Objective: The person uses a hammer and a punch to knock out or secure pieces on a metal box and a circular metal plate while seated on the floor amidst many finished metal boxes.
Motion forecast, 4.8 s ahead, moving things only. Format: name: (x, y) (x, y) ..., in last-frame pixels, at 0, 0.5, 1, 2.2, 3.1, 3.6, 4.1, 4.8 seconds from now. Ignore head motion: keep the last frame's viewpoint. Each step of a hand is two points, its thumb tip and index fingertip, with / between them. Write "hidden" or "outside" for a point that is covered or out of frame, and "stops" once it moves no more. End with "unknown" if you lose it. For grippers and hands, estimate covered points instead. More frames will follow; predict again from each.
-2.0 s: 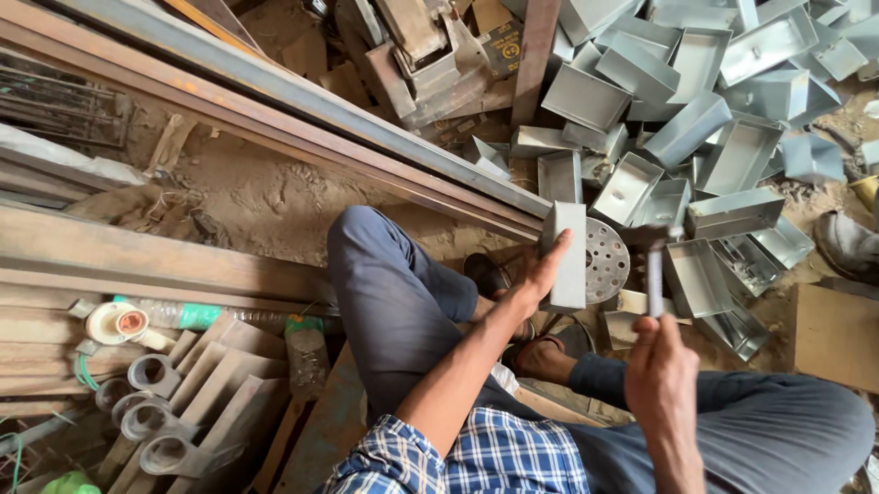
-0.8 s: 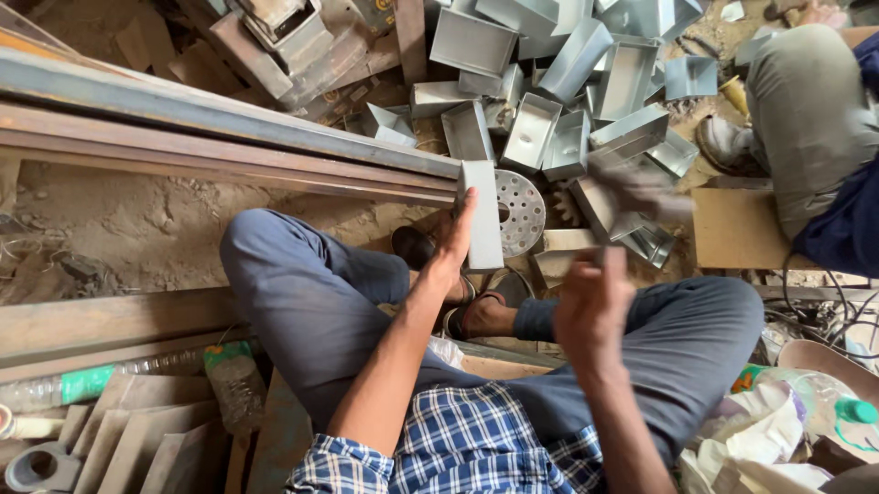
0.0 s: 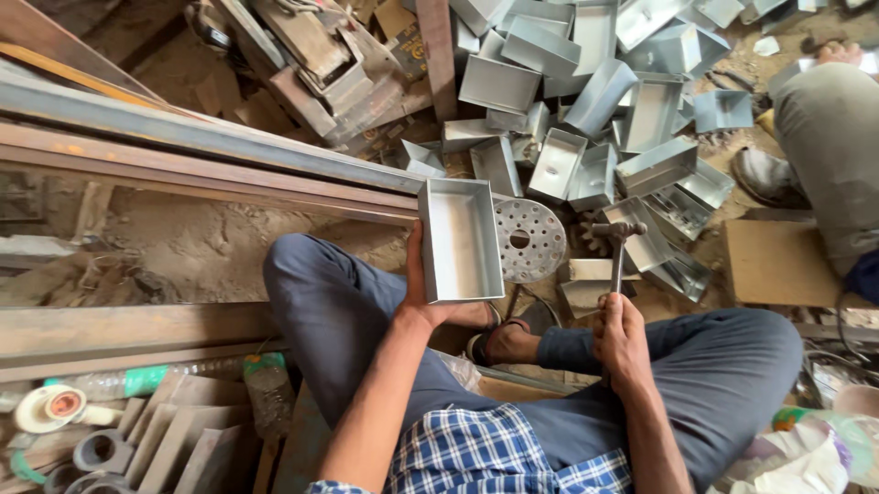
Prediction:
open rectangular sheet-metal box: (460, 240) (448, 241) (481, 249) (536, 266) (516, 220) (521, 211) (523, 205) (551, 207)
small metal-handled hammer: (615, 277) (615, 281) (613, 280) (621, 279) (594, 276) (571, 275) (557, 275) (565, 274)
left hand: (418, 222)/(472, 221) (396, 227)/(474, 207) (473, 257)/(478, 225) (507, 279)/(489, 235) (498, 257)/(512, 174) (495, 237)/(527, 164) (497, 233)/(526, 158) (517, 240)/(549, 159)
right hand: (612, 295)/(599, 309) (610, 299)/(597, 312) (614, 298)/(599, 311) (575, 301)/(598, 299) (600, 295)/(589, 306) (577, 296)/(581, 306) (557, 295)/(565, 300) (564, 299)/(573, 299)

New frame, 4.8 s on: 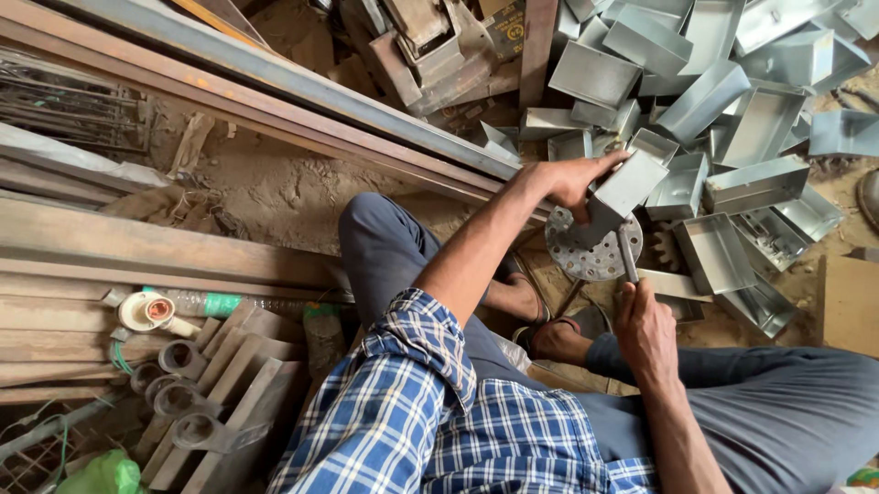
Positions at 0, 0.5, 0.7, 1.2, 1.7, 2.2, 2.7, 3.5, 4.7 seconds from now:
open rectangular sheet-metal box: (622, 196) (614, 204) (617, 206) (610, 214) (605, 228) (596, 244) stops
small metal-handled hammer: (629, 263) (631, 264) (619, 272) (626, 264) (614, 282) (619, 302) stops
left hand: (580, 226)/(628, 147) (575, 235)/(621, 157) (577, 238)/(626, 159) (569, 246)/(623, 171) (600, 283)/(588, 196) (583, 299)/(562, 223) stops
right hand: (624, 289)/(633, 291) (628, 291)/(637, 298) (623, 292)/(630, 299) (623, 290)/(629, 292) (617, 298)/(619, 296) (608, 316)/(616, 316) (608, 321)/(613, 326) stops

